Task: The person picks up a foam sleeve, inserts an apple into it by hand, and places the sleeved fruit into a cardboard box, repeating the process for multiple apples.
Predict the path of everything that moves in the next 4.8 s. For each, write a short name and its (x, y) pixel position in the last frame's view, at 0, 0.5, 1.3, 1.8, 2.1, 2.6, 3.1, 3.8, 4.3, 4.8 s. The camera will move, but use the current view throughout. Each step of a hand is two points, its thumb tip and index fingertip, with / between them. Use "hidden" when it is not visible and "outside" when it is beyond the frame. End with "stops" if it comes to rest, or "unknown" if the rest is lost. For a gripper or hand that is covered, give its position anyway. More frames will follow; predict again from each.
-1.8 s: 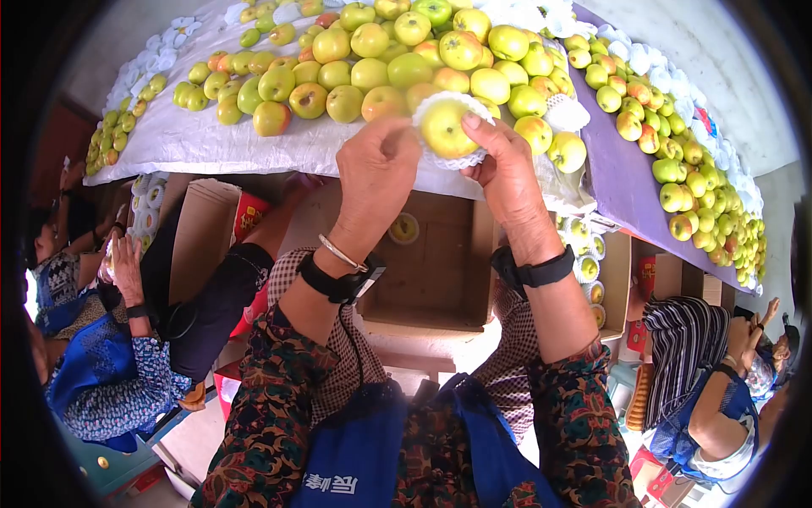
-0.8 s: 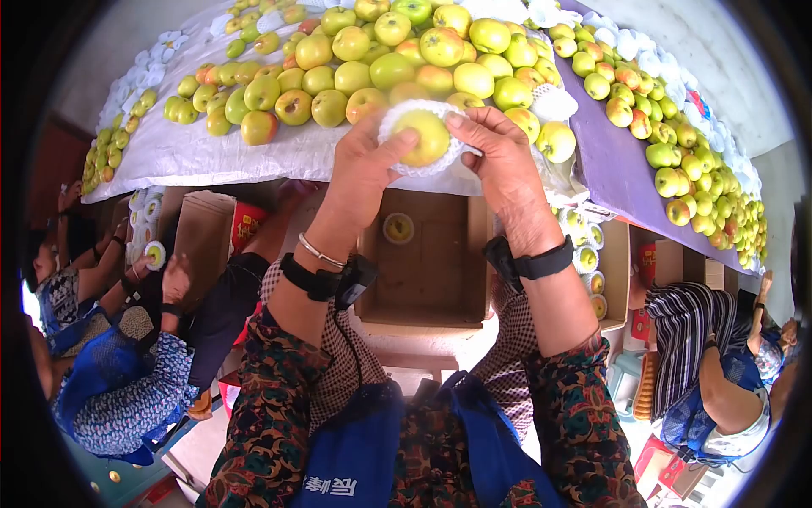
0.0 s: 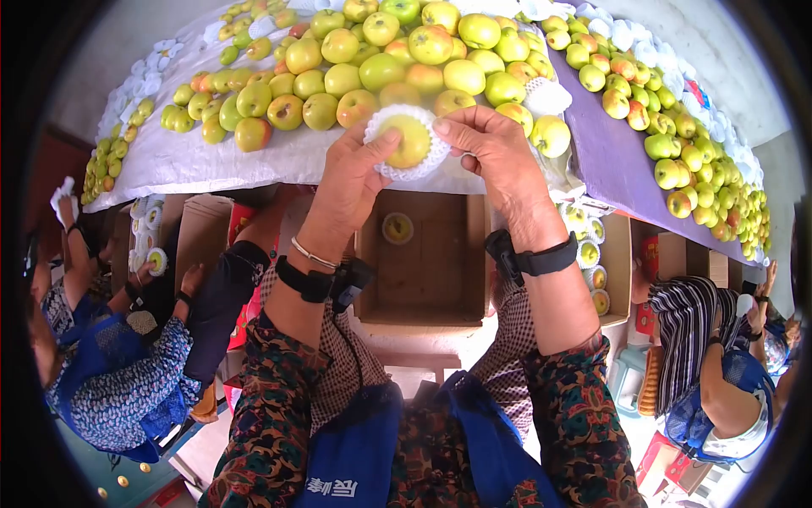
apple in white foam sleeve: (406, 141) (408, 143) (399, 144) (391, 199) (369, 225) hidden hidden hidden (387, 195) (387, 195)
left hand: (393, 130)/(401, 115) (396, 132)/(403, 115) (388, 131)/(397, 113) (395, 166)/(403, 152) (351, 189)/(363, 178) (242, 161)/(270, 143) (251, 156)/(268, 141) (270, 162)/(289, 138) (271, 169)/(295, 147) (277, 158)/(301, 137)
right hand: (438, 124)/(442, 128) (456, 111)/(459, 119) (412, 139)/(428, 99) (399, 229)/(384, 148) (381, 243)/(372, 182) (404, 215)/(415, 190) (392, 186)/(406, 168) (388, 232)/(398, 211) (379, 232)/(394, 212) (384, 231)/(391, 212)

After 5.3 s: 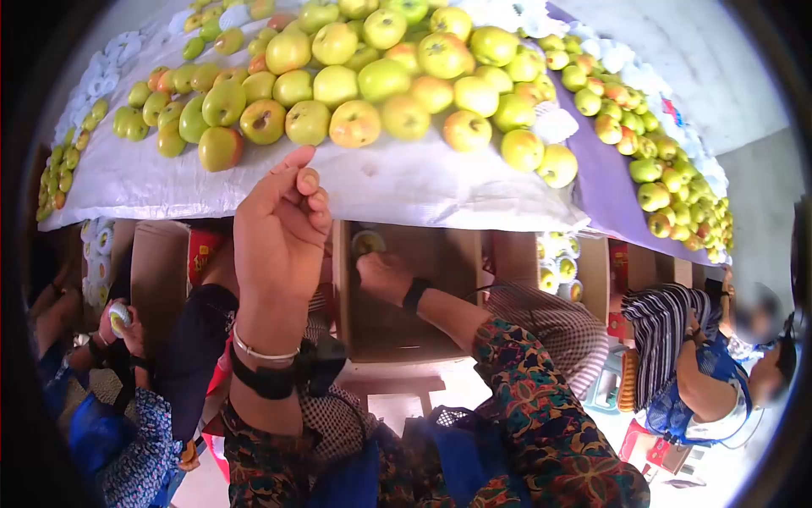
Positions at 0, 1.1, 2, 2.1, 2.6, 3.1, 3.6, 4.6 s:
white foam net sleeve: (553, 123) (579, 82) (378, 156) (404, 172) (418, 195) (415, 215) (456, 220) (385, 256)
left hand: (288, 170)/(308, 148) (360, 144)/(378, 134) (337, 110)/(345, 118) (365, 120)/(365, 131) (408, 136)/(406, 149) (399, 131)/(387, 149) (368, 147)/(401, 158) (326, 141)/(351, 202)
right hand: (358, 277)/(354, 271) (591, 106)/(590, 92) (480, 174)/(498, 160) (464, 184)/(484, 164) (473, 178)/(479, 159) (460, 229)/(457, 195) (445, 260)/(421, 241) (369, 301)/(379, 281)

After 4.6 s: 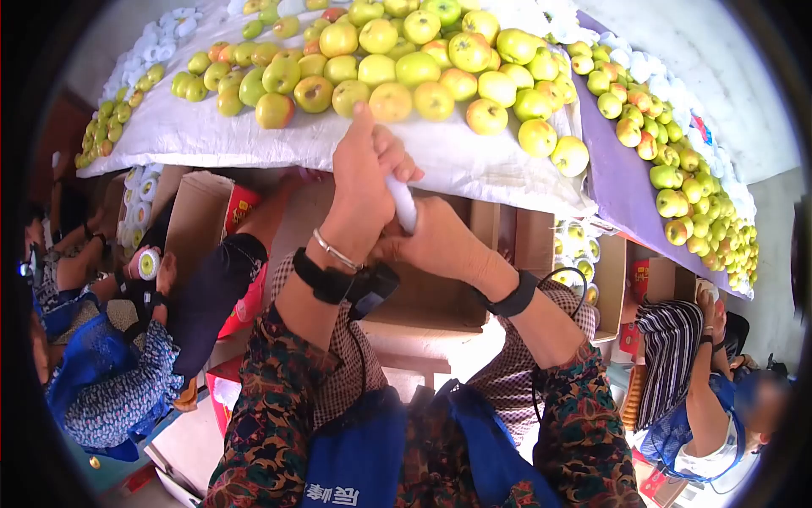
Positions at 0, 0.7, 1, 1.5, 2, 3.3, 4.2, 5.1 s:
white foam net sleeve: (401, 203) (396, 183) (394, 174) (391, 159) (413, 138) (412, 123) (428, 113) (438, 128)
yellow-green apple: (568, 155) (568, 155) (568, 155) (568, 155) (568, 155) (582, 146) (498, 149) (513, 146)
left hand: (363, 102)/(376, 149) (397, 133)/(400, 205) (383, 128)/(381, 206) (351, 97)/(379, 122) (387, 108)/(403, 102) (410, 117)/(415, 105) (424, 113)/(433, 99) (423, 112)/(437, 111)
right hand: (382, 240)/(394, 227) (391, 221)/(396, 203) (396, 226)/(416, 212) (389, 207)/(398, 169) (443, 160)/(442, 157) (576, 161)/(586, 133) (513, 145)/(499, 120) (568, 138)/(504, 119)

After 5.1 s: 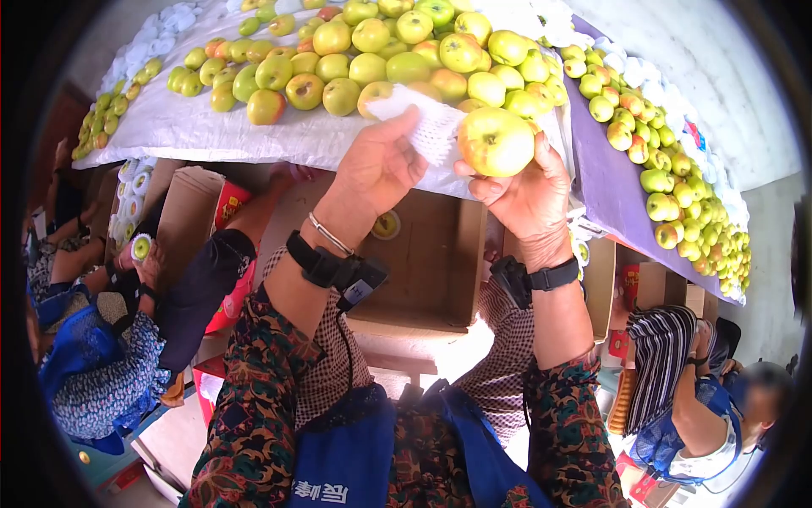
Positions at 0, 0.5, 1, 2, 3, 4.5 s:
white foam net sleeve: (421, 124) (446, 123) (450, 123) (438, 126) (445, 125) (462, 143)
yellow-green apple: (495, 141) (500, 139) (491, 143) (477, 147) (498, 136) (498, 148)
left hand: (407, 108)/(422, 109) (419, 116)/(406, 100) (447, 148)/(443, 125) (429, 143)/(424, 128) (434, 144)/(429, 135) (455, 131)/(453, 131)
right hand: (551, 133)/(488, 116) (546, 134)/(498, 114) (536, 138)/(496, 117) (513, 140)/(478, 121) (541, 127)/(501, 116) (498, 148)/(492, 129)

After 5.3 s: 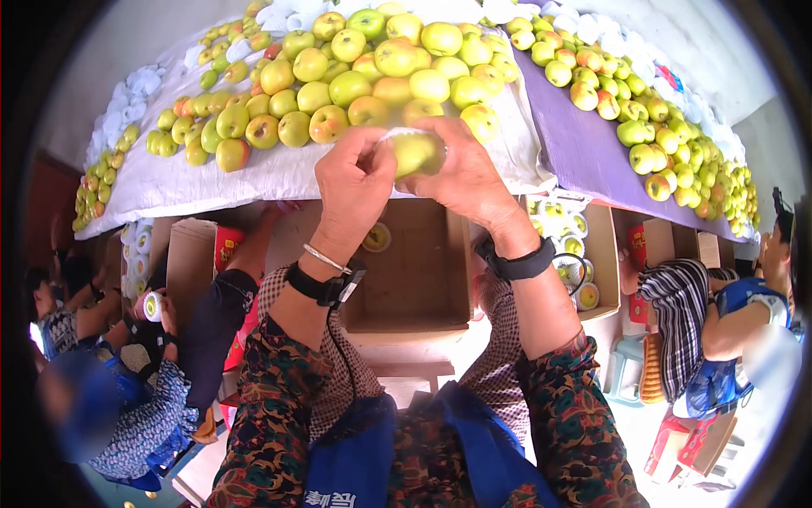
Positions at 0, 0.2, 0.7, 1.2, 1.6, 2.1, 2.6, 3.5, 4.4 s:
white foam net sleeve: (406, 142) (416, 141) (401, 142) (397, 140) (412, 146) (396, 154) (376, 150) (362, 155) (360, 147)
yellow-green apple: (415, 154) (424, 149) (401, 140) (395, 139) (410, 146) (396, 154) (376, 154) (362, 159) (362, 158)
left hand: (389, 146)/(389, 140) (406, 155)/(404, 147) (399, 145)/(396, 129) (396, 145)/(387, 121) (379, 133)/(388, 120) (351, 132)/(361, 125) (331, 129)/(373, 120) (326, 125)/(364, 120) (320, 120)/(355, 108)
right hand: (408, 183)/(420, 128) (416, 168)/(432, 123) (410, 161)/(427, 121) (439, 136)/(438, 122) (414, 152)/(418, 128) (397, 165)/(411, 138) (386, 174)/(394, 125) (388, 179)/(385, 153) (382, 184)/(384, 119)

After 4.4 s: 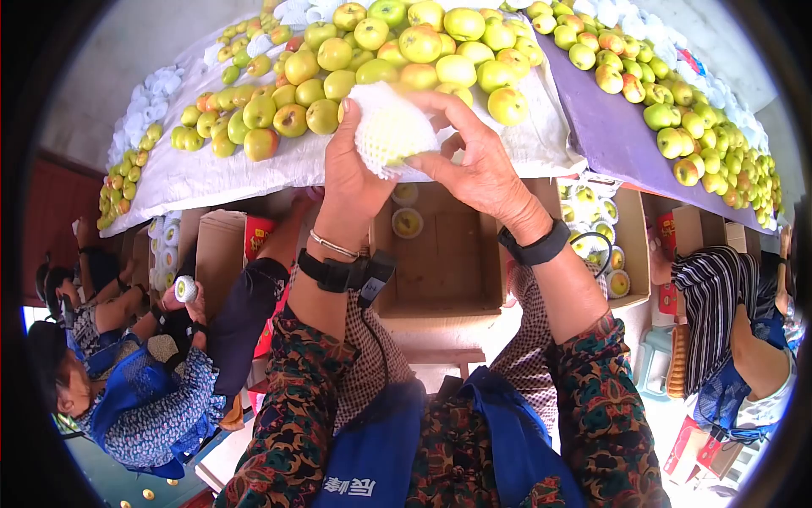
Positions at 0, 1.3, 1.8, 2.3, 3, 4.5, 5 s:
white foam net sleeve: (391, 128) (402, 137) (414, 107) (397, 135) (415, 148) (399, 132) (410, 139)
yellow-green apple: (393, 140) (405, 149) (414, 124) (400, 144) (412, 151) (394, 135) (406, 144)
left hand: (349, 103)/(384, 91) (364, 114)/(386, 107) (336, 108)/(379, 90) (374, 120)/(408, 107) (382, 121)/(417, 110) (352, 112)/(380, 101) (363, 117)/(386, 110)
right hand: (415, 164)/(415, 100) (405, 151)/(414, 131) (422, 136)/(422, 114) (412, 183)/(421, 105) (423, 188)/(419, 104) (417, 130)/(440, 136) (415, 120)/(426, 123)

